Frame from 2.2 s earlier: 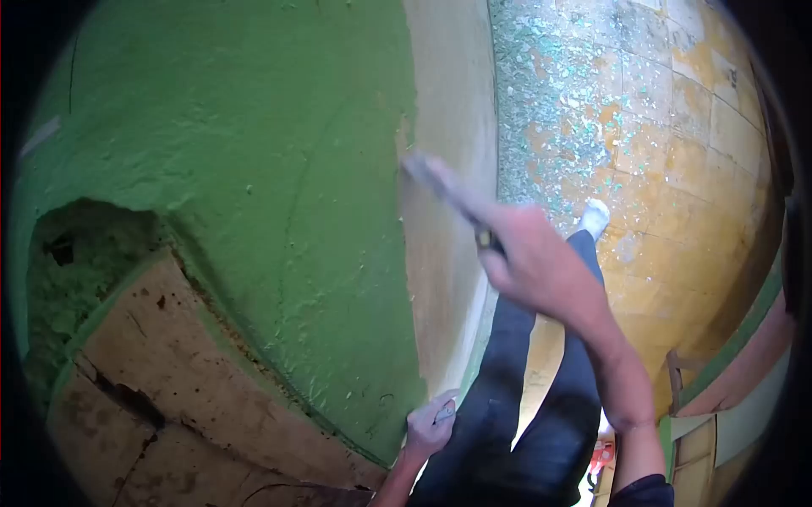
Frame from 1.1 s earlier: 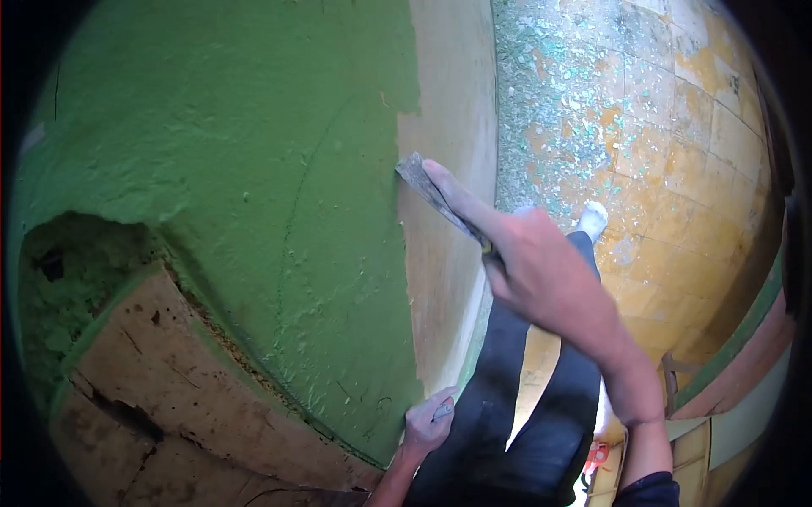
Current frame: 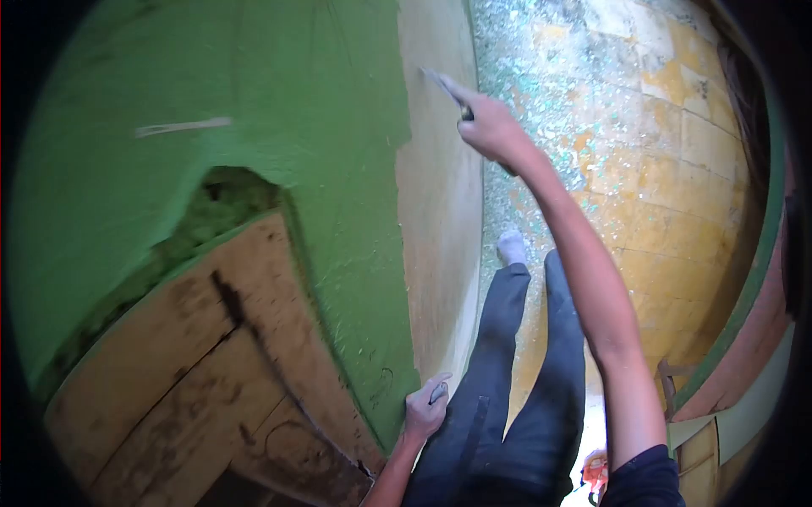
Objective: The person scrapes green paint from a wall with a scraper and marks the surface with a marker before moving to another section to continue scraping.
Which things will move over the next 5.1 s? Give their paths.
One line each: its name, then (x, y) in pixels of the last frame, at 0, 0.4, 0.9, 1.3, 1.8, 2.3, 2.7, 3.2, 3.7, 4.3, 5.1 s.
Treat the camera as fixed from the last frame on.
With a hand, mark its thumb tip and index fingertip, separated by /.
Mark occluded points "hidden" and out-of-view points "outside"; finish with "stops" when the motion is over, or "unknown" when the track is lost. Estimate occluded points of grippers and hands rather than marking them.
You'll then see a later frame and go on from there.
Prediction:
paint scraper with dark handle: (457, 99) (554, 241) (446, 166) (442, 166) (435, 165) (428, 172) (422, 190) (419, 200) (425, 179) (430, 170) (430, 157)
slim gray metal tool: (438, 392) (437, 374) (423, 344) stops
left hand: (443, 388)/(447, 375) (446, 363)/(450, 351) (432, 326)/(434, 303) (431, 317)/(436, 297) (435, 316)/(439, 297) (437, 318)/(437, 299) (428, 311)/(432, 293) (424, 316)/(430, 297) (428, 315)/(433, 296) (433, 312)/(433, 297) (433, 311)/(436, 296)
right hand: (468, 125)/(439, 72) (546, 241)/(541, 216) (442, 179)/(431, 138) (446, 174)/(432, 139) (444, 180)/(426, 141) (442, 186)/(422, 148) (427, 196)/(412, 149) (428, 199)/(412, 157) (432, 176)/(415, 136) (435, 168)/(417, 133) (438, 149)/(420, 112)

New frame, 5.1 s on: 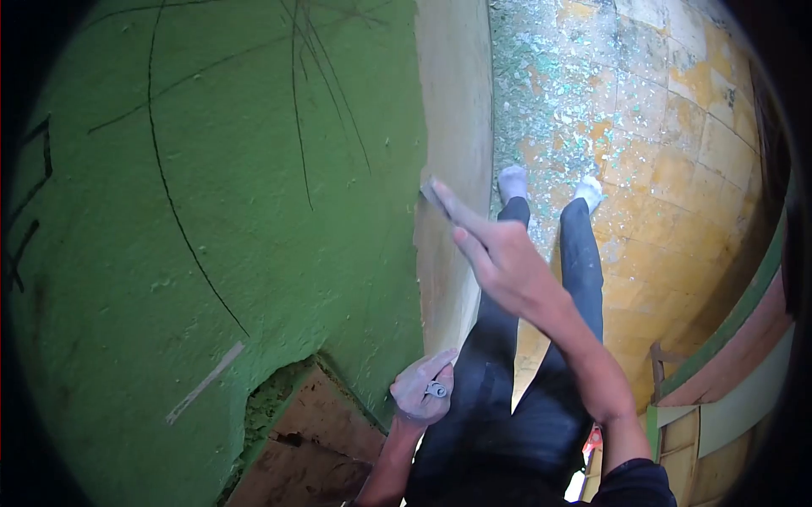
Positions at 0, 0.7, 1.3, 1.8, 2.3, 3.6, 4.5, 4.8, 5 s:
paint scraper with dark handle: (452, 221) (447, 153) (451, 188) (449, 162) (449, 158) hidden hidden hidden hidden
slim gray metal tool: (435, 388) (437, 387) (437, 387) (437, 385) (437, 386) (537, 319) hidden hidden hidden
left hand: (445, 360)/(449, 347) (445, 359)/(449, 346) (448, 357)/(450, 346) (447, 357)/(450, 344) (441, 359)/(448, 345) (555, 330)/(556, 290) unknown
right hand: (460, 211)/(442, 162) (457, 191)/(440, 142) (459, 200)/(441, 151) (459, 180)/(440, 130) (459, 188)/(439, 136) (661, 432)/(664, 426) unknown

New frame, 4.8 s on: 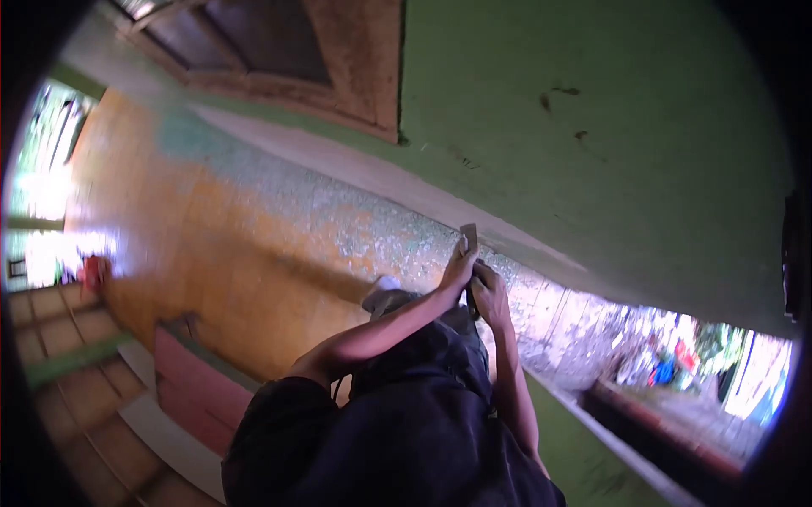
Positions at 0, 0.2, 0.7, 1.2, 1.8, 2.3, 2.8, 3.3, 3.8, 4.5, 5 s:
paint scraper with dark handle: (472, 256) (469, 271) (449, 299) (391, 267) (427, 198) (429, 199) (428, 198) (429, 198) (436, 204) (448, 198) (450, 204)
slim gray metal tool: (463, 247) (454, 253) (425, 282) (487, 264) (509, 266) (512, 260) stops
left hand: (476, 246)/(475, 243) (472, 256)/(468, 254) (398, 277)/(428, 270) (391, 251)/(374, 246) (434, 202)/(416, 184) (434, 205)/(417, 186) (431, 204)/(415, 183) (434, 211)/(419, 188) (438, 212)/(425, 190) (457, 202)/(433, 191) (455, 213)/(436, 194)
right hand: (472, 278)/(467, 265) (471, 281)/(468, 270) (443, 286)/(444, 282) (497, 262)/(496, 266) (515, 260)/(517, 263) (517, 255)/(518, 258) (519, 253)/(522, 255) (518, 255)/(519, 257) stops

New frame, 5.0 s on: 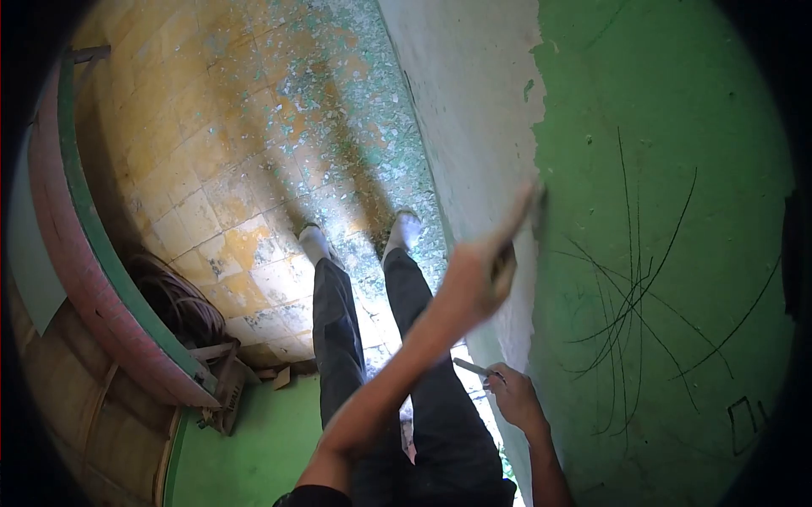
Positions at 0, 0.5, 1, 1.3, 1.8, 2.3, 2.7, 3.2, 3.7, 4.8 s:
paint scraper with dark handle: (514, 237) (514, 273) (512, 242) (509, 243) (512, 194) (508, 140) (515, 210) (501, 175) (505, 180) (494, 171)
left hand: (499, 261)/(516, 186) (503, 283)/(528, 224) (495, 259)/(518, 190) (496, 266)/(521, 195) (496, 222)/(515, 141) (485, 186)/(502, 96) (493, 222)/(521, 149) (481, 198)/(509, 123) (482, 207)/(511, 132) (469, 194)/(499, 129)

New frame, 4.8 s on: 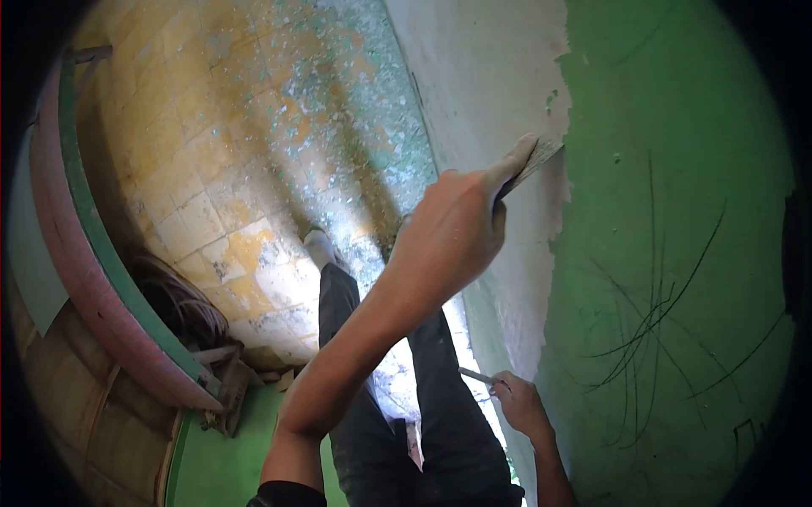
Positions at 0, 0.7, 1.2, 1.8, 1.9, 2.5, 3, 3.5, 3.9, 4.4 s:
paint scraper with dark handle: (514, 183) (524, 186) (549, 201) (542, 183) (543, 185) (554, 196) (539, 143) (549, 153) (540, 136) (540, 114)
left hand: (488, 206)/(519, 138) (523, 203)/(522, 136) (539, 210)/(550, 142) (529, 194)/(552, 135) (531, 198)/(553, 138) (541, 209)/(558, 147) (522, 156)/(543, 96) (531, 164)/(551, 108) (529, 142)/(541, 88) (527, 123)/(539, 62)

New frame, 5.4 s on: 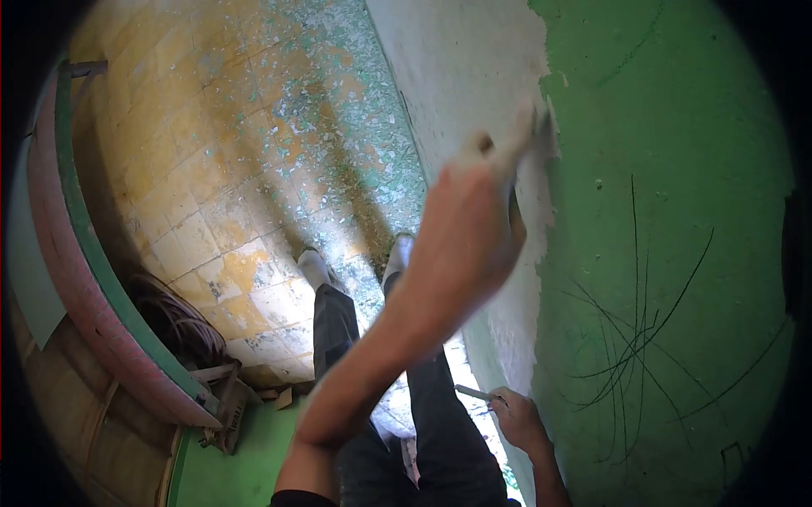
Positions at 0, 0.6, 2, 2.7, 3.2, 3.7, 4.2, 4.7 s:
paint scraper with dark handle: (520, 169) (512, 147) hidden hidden (100, 463) (266, 140) (493, 59) (491, 55)

